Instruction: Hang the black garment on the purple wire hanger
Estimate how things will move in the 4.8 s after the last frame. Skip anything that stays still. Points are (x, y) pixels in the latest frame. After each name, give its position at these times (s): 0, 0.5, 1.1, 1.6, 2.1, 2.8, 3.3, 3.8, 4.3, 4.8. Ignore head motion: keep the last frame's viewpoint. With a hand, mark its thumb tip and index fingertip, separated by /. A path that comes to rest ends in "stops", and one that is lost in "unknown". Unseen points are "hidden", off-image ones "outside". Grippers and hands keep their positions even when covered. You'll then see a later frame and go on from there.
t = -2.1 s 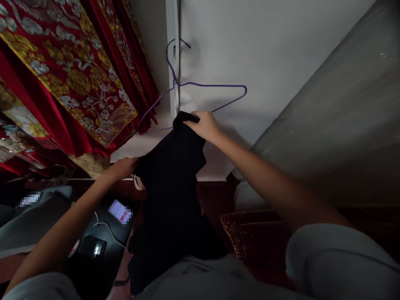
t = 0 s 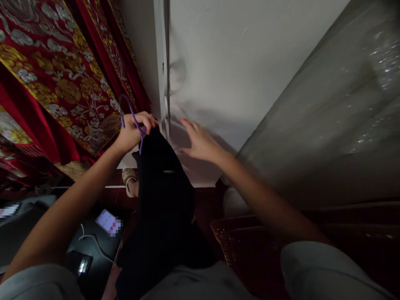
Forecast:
black garment: (162, 196) (161, 173) (163, 171) (160, 170) (167, 171) (171, 179) (164, 182) (169, 214) (176, 191) (164, 186)
purple wire hanger: (139, 131) (194, 96) (170, 99) stops
right hand: (173, 149)/(175, 124) (196, 139)/(213, 114) (182, 158)/(192, 152) (173, 185)/(179, 198) (174, 180)/(174, 188) (176, 112)/(180, 125) (172, 172)/(173, 179) (167, 180)/(169, 167) (192, 114)/(190, 113) (187, 129)/(194, 135)

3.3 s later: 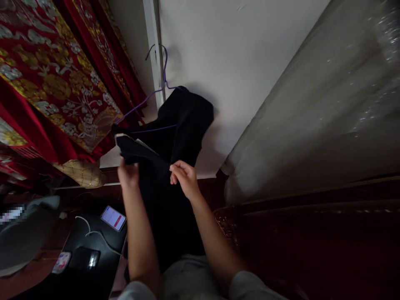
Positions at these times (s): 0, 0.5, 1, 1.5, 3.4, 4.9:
black garment: (164, 175) (170, 206) (176, 183) (164, 179) (177, 155) (154, 177)
purple wire hanger: (165, 88) (165, 88) (165, 88) (165, 88) (165, 88) (128, 115)
right hand: (170, 164)/(173, 171) (166, 173)/(168, 160) (187, 103)/(185, 103) (184, 120)/(191, 126) unknown

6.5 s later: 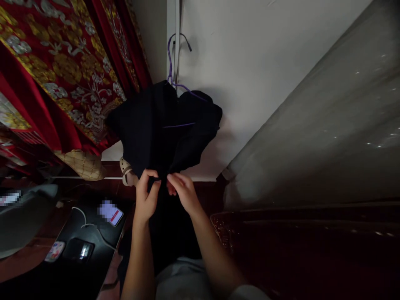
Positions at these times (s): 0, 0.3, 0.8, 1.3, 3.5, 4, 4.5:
black garment: (162, 158) (165, 157) (172, 154) (170, 165) (167, 187) (165, 177) (167, 176)
left hand: (157, 178)/(156, 177) (162, 176)/(158, 173) (174, 179)/(161, 158) (170, 184)/(156, 159) (163, 127)/(174, 128) (144, 162)/(147, 162) (131, 140)/(136, 142)
right hand: (167, 173)/(168, 186) (167, 174)/(171, 176) (173, 172)/(173, 173) (169, 137)/(167, 139) (149, 153)/(145, 149) (176, 120)/(168, 116) (192, 125)/(198, 130)

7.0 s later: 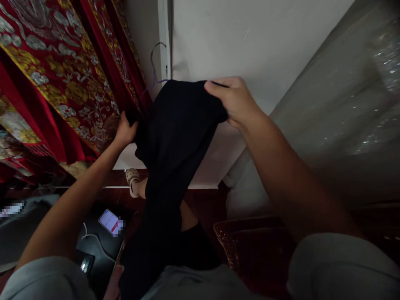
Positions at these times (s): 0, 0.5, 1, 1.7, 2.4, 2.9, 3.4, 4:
black garment: (175, 150) (171, 173) (146, 199) (163, 182) (176, 169) (173, 170) (173, 169) (165, 173)
purple wire hanger: (155, 83) (137, 117) (111, 140) (146, 115) (177, 92) (172, 102) stops
left hand: (137, 122)/(133, 112) (125, 115)/(135, 125) (110, 122)/(118, 141) (107, 139)/(119, 141) (165, 168)/(167, 160) (178, 186)/(174, 191) (177, 194)/(168, 180) (177, 206)/(171, 204)
right hand: (199, 85)/(198, 94) (195, 135)/(195, 145) (181, 154)/(162, 150) unknown

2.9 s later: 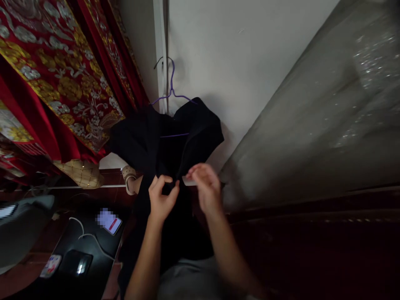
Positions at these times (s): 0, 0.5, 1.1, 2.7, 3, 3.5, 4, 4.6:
black garment: (170, 167) (170, 165) (163, 169) (169, 176) (162, 193) (163, 196) (160, 189) (167, 181)
left hand: (175, 182)/(171, 187) (174, 189)/(165, 176) (174, 201)/(169, 199) (131, 149)/(127, 159) (133, 150)/(136, 156) (161, 174)/(151, 185) (144, 177)/(140, 178) (136, 142)/(141, 140)
right hand: (194, 170)/(198, 166) (178, 184)/(178, 183) (178, 154)/(176, 156) (176, 154)/(183, 158) (160, 177)/(160, 166) (172, 150)/(172, 154) (179, 132)/(182, 136) (202, 129)/(211, 134)

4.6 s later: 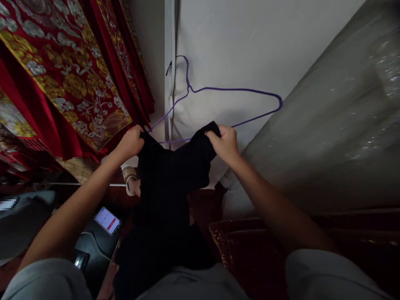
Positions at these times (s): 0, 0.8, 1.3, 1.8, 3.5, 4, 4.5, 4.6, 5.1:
black garment: (169, 183) (177, 164) (189, 153) (188, 158) (170, 158) (174, 166) (177, 169) (175, 169) (179, 167)
purple wire hanger: (189, 93) (189, 93) (189, 93) (177, 91) hidden (154, 83) (172, 96) stops
left hand: (139, 142)/(144, 140) (138, 120)/(149, 114) (152, 102)/(147, 112) (139, 119)/(142, 117) (143, 154)/(153, 137) (166, 165)/(179, 145) (169, 178)/(168, 177) (169, 180)/(167, 180) (179, 193)/(177, 191)
right hand: (208, 131)/(217, 137) (248, 120)/(271, 96) unknown

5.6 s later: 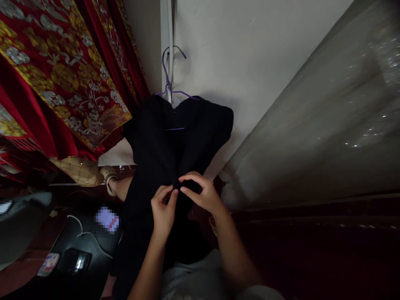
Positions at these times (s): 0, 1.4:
black garment: (172, 167) (169, 158)
left hand: (177, 190)/(179, 187) (195, 166)/(198, 158)
right hand: (180, 187)/(178, 183) (192, 106)/(192, 110)

